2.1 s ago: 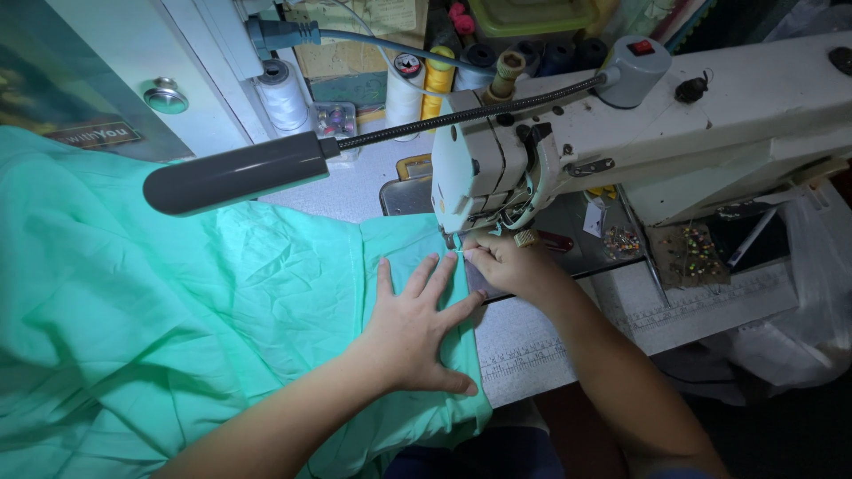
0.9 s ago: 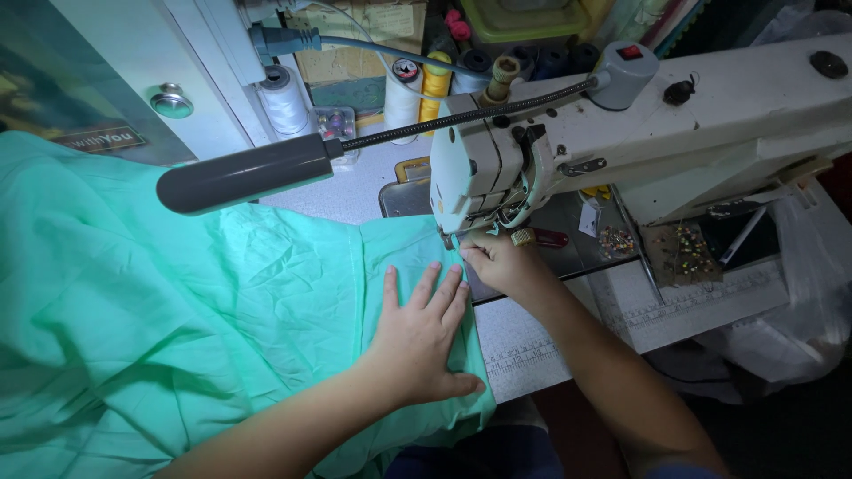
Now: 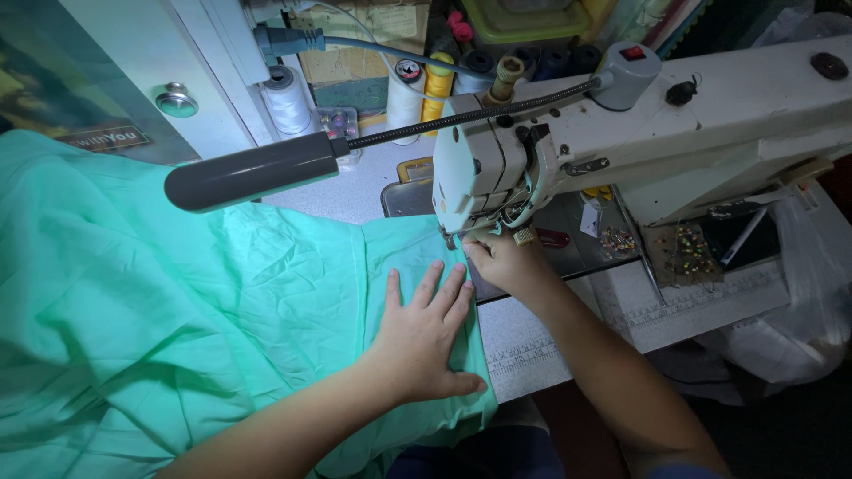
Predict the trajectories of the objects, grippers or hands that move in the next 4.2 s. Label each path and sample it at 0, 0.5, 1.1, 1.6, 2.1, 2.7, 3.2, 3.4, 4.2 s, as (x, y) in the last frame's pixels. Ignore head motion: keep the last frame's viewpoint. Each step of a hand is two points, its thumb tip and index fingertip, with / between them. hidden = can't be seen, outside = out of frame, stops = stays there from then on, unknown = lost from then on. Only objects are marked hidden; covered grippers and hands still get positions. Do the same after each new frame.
left hand: (484, 391)/(470, 284) (484, 391)/(471, 285) (484, 392)/(471, 284) (485, 392)/(467, 284) (475, 393)/(465, 285) (475, 391)/(463, 281) (483, 380)/(468, 282) (482, 380)/(467, 281) (488, 356)/(469, 262)
right hand: (470, 238)/(472, 244) (469, 255)/(474, 259) (465, 246)/(471, 249) (467, 250)/(475, 262) (468, 249)/(476, 260) (465, 248)/(486, 261) (488, 236)/(493, 233) (489, 237)/(495, 231) (501, 232)/(509, 238)

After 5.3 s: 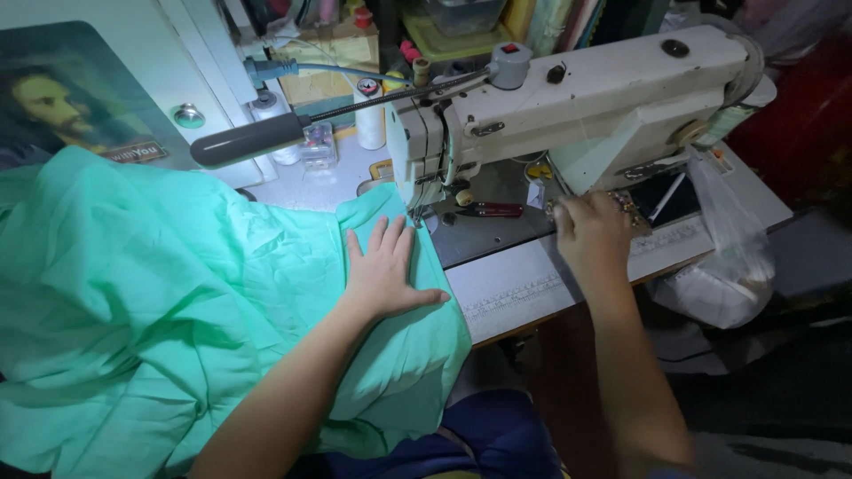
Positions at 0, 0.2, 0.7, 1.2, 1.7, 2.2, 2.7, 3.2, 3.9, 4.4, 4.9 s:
mint green garment: (226, 306) (228, 300) (223, 298) (224, 299) (224, 300) (223, 302) (222, 302) (219, 305) (228, 297) (228, 299) (243, 301)
left hand: (446, 296)/(411, 230) (447, 293)/(414, 228) (442, 296)/(432, 260) (437, 295)/(440, 267) (435, 295)/(444, 281) (434, 295)/(449, 277) (434, 295)/(448, 277) (431, 302)/(438, 271) (434, 314)/(451, 279) (429, 315)/(451, 282) (433, 313)/(457, 284)
right hand: (558, 212)/(563, 204) (484, 318)/(488, 300) (450, 313)/(460, 299) (466, 301)/(466, 294) (473, 307)/(460, 304) (469, 314)/(476, 302) (461, 319)/(466, 299) (467, 334)/(459, 324) (472, 346)/(458, 333) stops

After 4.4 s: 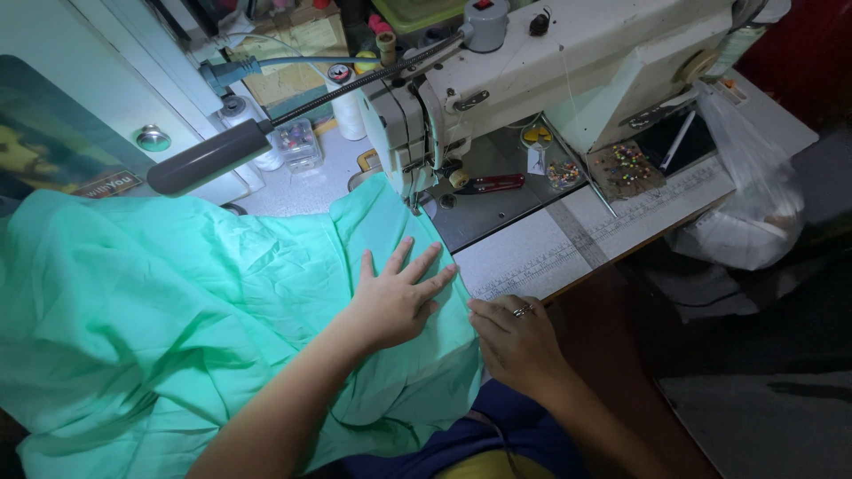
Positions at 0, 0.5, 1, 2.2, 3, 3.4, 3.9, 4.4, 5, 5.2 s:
mint green garment: (226, 319) (242, 320) (249, 326) (248, 329) (244, 327) (242, 328) (238, 329) stops
left hand: (437, 304)/(455, 265) (441, 301)/(461, 267) (440, 297)/(463, 262) (420, 282)/(435, 258) (420, 274)/(434, 253) (415, 275)/(431, 251) (401, 257)/(414, 235) (388, 233)/(398, 222) (372, 208)/(382, 198) (366, 204)/(379, 190)
right hand: (482, 330)/(471, 321) (485, 331)/(472, 321) (487, 324)/(475, 319) (480, 291)/(470, 296) (468, 299)/(460, 297) (467, 302)/(456, 297) (461, 289)/(449, 283) (453, 272)/(442, 270) (452, 263)/(440, 261) (449, 262)/(438, 258)

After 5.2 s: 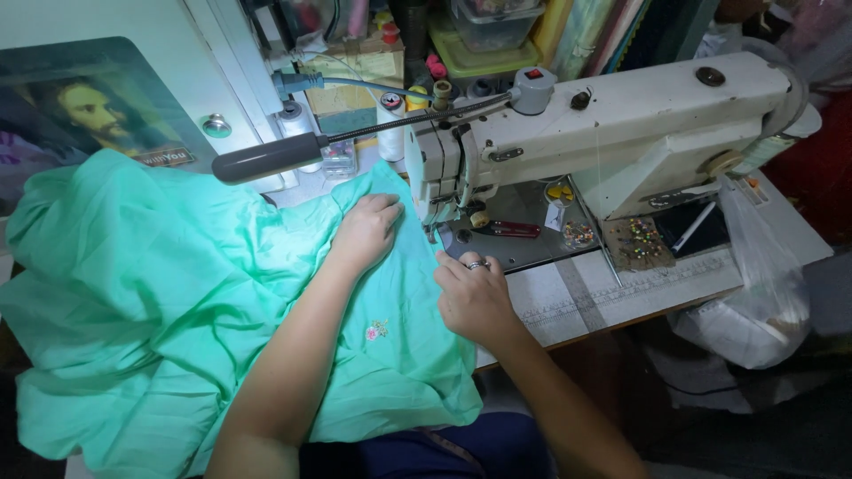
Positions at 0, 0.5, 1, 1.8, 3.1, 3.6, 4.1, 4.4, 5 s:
mint green garment: (237, 309) (244, 311) (240, 315) (267, 386) (273, 341) (264, 329) (249, 327) (237, 313) (245, 304)
left hand: (387, 219)/(401, 210) (380, 214)/(386, 209) (340, 375)/(334, 346) outside (293, 222)/(277, 207) (289, 242)/(297, 221) (421, 262)/(427, 252) (422, 270)/(433, 256) (439, 285)/(443, 257)
right hand: (452, 290)/(443, 284) (448, 284)/(447, 283) (444, 290)/(447, 289) outside unknown

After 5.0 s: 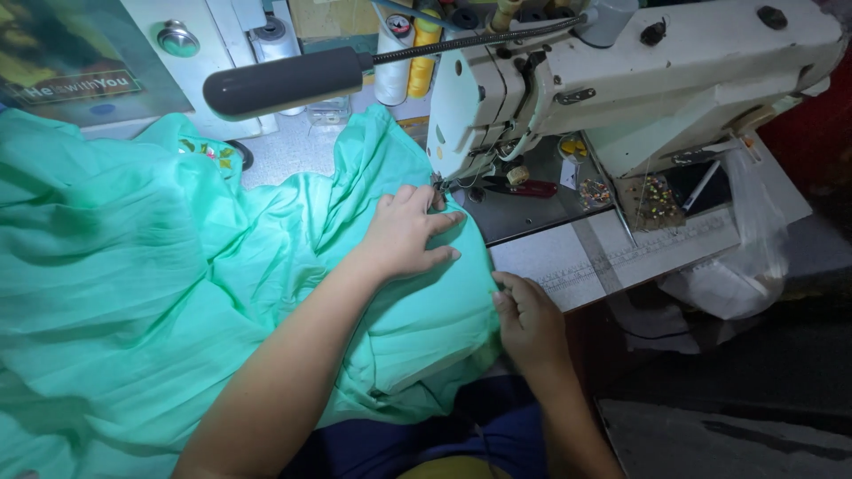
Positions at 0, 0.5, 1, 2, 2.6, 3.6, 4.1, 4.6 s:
left hand: (453, 253)/(456, 221) (452, 252)/(458, 220) (451, 253)/(464, 225) (461, 263)/(481, 232) (469, 279)/(482, 234) (468, 282)/(481, 241) (464, 282)/(479, 258) (463, 289)/(485, 271)
right hand: (497, 292)/(495, 273) (511, 296)/(507, 278) (538, 291)/(527, 281) (511, 346)/(532, 333) (494, 355)/(516, 335) (539, 367)/(545, 363) (500, 356)/(521, 342) (528, 347)/(538, 337)

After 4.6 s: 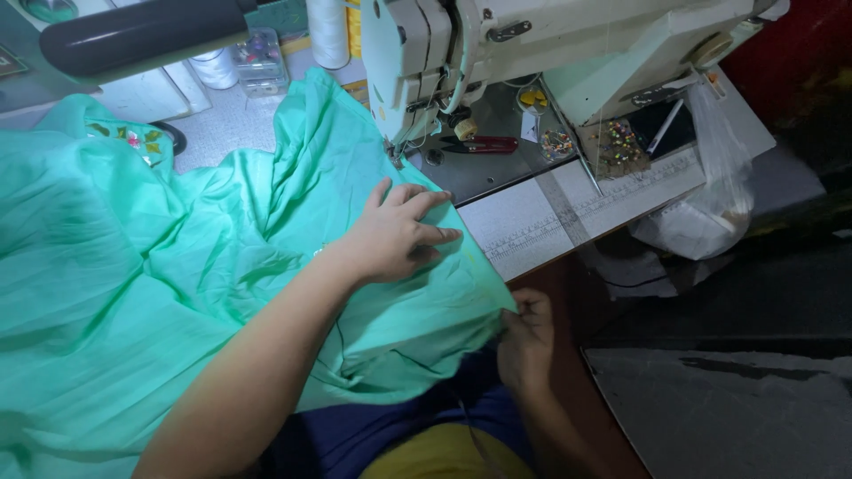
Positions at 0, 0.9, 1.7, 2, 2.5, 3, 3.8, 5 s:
right hand: (507, 309)/(516, 298) (533, 302)/(524, 297) (509, 306)/(525, 298) (506, 308)/(516, 307) (505, 307)/(515, 312) (493, 312)/(506, 301) (493, 315)/(500, 304) (508, 299)/(500, 282)

